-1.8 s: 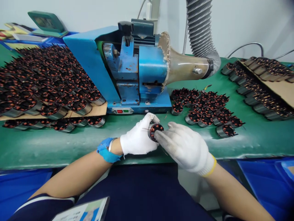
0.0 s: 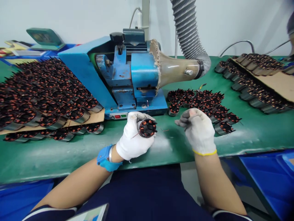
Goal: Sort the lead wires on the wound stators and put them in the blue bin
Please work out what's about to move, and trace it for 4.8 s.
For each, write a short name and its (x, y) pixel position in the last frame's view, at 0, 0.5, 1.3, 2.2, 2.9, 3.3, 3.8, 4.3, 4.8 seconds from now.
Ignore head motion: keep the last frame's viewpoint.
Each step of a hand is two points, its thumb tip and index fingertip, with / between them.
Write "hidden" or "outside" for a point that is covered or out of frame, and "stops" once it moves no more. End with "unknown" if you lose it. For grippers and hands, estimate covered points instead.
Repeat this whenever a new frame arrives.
copper-wound stator: (147, 128) (143, 123) (148, 125) (143, 105) (144, 104) (143, 121) (143, 115) (144, 113) (141, 105)
left hand: (153, 135)/(146, 121) (152, 128)/(142, 112) (153, 129)/(147, 115) (147, 109)/(140, 97) (149, 110)/(141, 98) (152, 124)/(141, 112) (151, 120)/(142, 104) (151, 119)/(144, 101) (145, 111)/(140, 94)
right hand: (181, 115)/(179, 119) (186, 110)/(178, 112) (161, 102)/(159, 103) (144, 94)/(142, 93) (147, 93)/(145, 94) (154, 107)/(150, 113) (147, 104)/(144, 105) (147, 98)/(147, 102) (144, 90)/(142, 95)

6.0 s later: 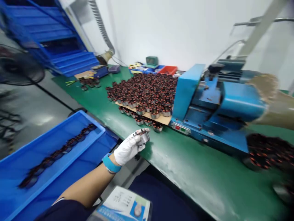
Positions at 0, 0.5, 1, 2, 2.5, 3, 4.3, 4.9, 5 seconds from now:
copper-wound stator: (143, 136) (98, 109) hidden hidden hidden hidden hidden hidden hidden
copper-wound stator: hidden hidden outside (225, 145) (237, 129) (240, 129) (219, 152) (222, 132) (221, 132)
left hand: (141, 135)/(148, 131) (105, 106)/(102, 106) (166, 149)/(169, 137) (233, 161)/(223, 133) (240, 137)/(229, 123) (238, 142)/(230, 125) (222, 162)/(220, 142) (220, 137)/(215, 122) (221, 136)/(216, 122)

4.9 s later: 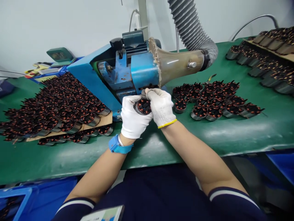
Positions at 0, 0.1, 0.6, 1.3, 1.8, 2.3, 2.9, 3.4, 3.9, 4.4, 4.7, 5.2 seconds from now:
copper-wound stator: (143, 106) (143, 106) (144, 124) (153, 120) (153, 127) (149, 124) (146, 107) (147, 106) (146, 120) (148, 105) (146, 117) (148, 117)
left hand: (151, 108)/(140, 99) (151, 107)/(140, 99) (158, 127)/(142, 115) (158, 135)/(154, 107) (160, 131)/(154, 115) (157, 127)/(149, 115) (151, 111)/(144, 99) (153, 109)/(145, 96) (151, 124)/(146, 112) (154, 108)/(147, 96) (152, 120)/(145, 108) (158, 120)/(143, 109)
right hand: (146, 88)/(144, 94) (147, 88)/(145, 94) (146, 135)/(151, 111) (162, 132)/(159, 112) (171, 119)/(165, 113) (161, 110)/(157, 108) (145, 92)/(144, 96) (150, 90)/(147, 93) (150, 106)/(147, 107) (151, 91)/(148, 92) (149, 104)/(146, 103) (161, 95)/(156, 97)

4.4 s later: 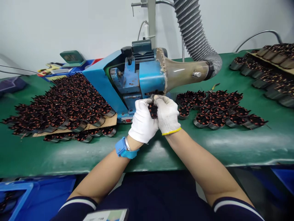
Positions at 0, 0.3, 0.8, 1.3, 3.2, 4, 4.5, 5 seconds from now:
copper-wound stator: (153, 110) (150, 121) (153, 121) (151, 116) (23, 170) hidden hidden hidden
copper-wound stator: (200, 121) (200, 121) (200, 121) (200, 121) hidden (195, 134) (182, 137) (158, 111)
left hand: (158, 113)/(152, 101) (156, 125)/(150, 113) (161, 125)/(148, 113) (157, 120)/(148, 108) (41, 161)/(34, 165) (154, 156)/(156, 141) (181, 149)/(180, 128) (164, 116)/(155, 102)
right hand: (156, 96)/(153, 98) (154, 109)/(151, 108) (166, 101)/(161, 103) (153, 102)/(151, 105) unknown

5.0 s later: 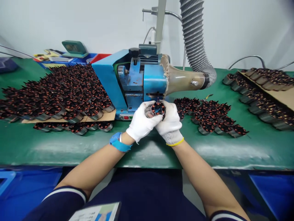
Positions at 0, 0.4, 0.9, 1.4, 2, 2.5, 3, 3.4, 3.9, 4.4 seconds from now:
copper-wound stator: (158, 110) (157, 104) (156, 116) (146, 110) (148, 115) (150, 117) (151, 119) (150, 115) (153, 109) (150, 109)
left hand: (163, 116)/(155, 102) (160, 109)/(153, 100) (161, 124)/(156, 105) (154, 123)/(148, 102) (156, 130)/(152, 112) (153, 122)/(149, 111) (154, 124)/(149, 112) (152, 119)/(148, 109) (153, 112)/(149, 101) (152, 113)/(147, 103)
right hand: (152, 115)/(160, 101) (148, 109)/(158, 98) (148, 121)/(158, 104) (151, 130)/(153, 104) (172, 106)/(168, 108) (159, 107)/(153, 106) (176, 100)/(173, 102) (154, 103)/(151, 105) (155, 96)/(152, 100) (154, 98)/(151, 100)

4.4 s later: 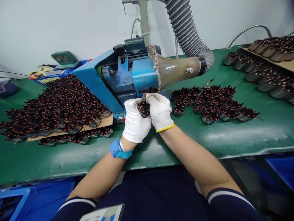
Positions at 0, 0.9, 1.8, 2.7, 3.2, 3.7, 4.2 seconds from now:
copper-wound stator: (144, 109) (148, 121) (147, 124) (146, 108) (145, 110) (145, 118) (146, 108)
left hand: (148, 112)/(141, 102) (153, 127)/(145, 109) (154, 125)/(144, 114) (150, 114)/(144, 99) (150, 115)/(143, 100) (149, 121)/(142, 110) (149, 108)/(141, 100)
right hand: (147, 95)/(145, 99) (158, 123)/(162, 104) (183, 106)/(179, 106) (149, 94)/(147, 97) (149, 95)/(147, 98) (147, 105)/(144, 107) (146, 94)/(144, 97)

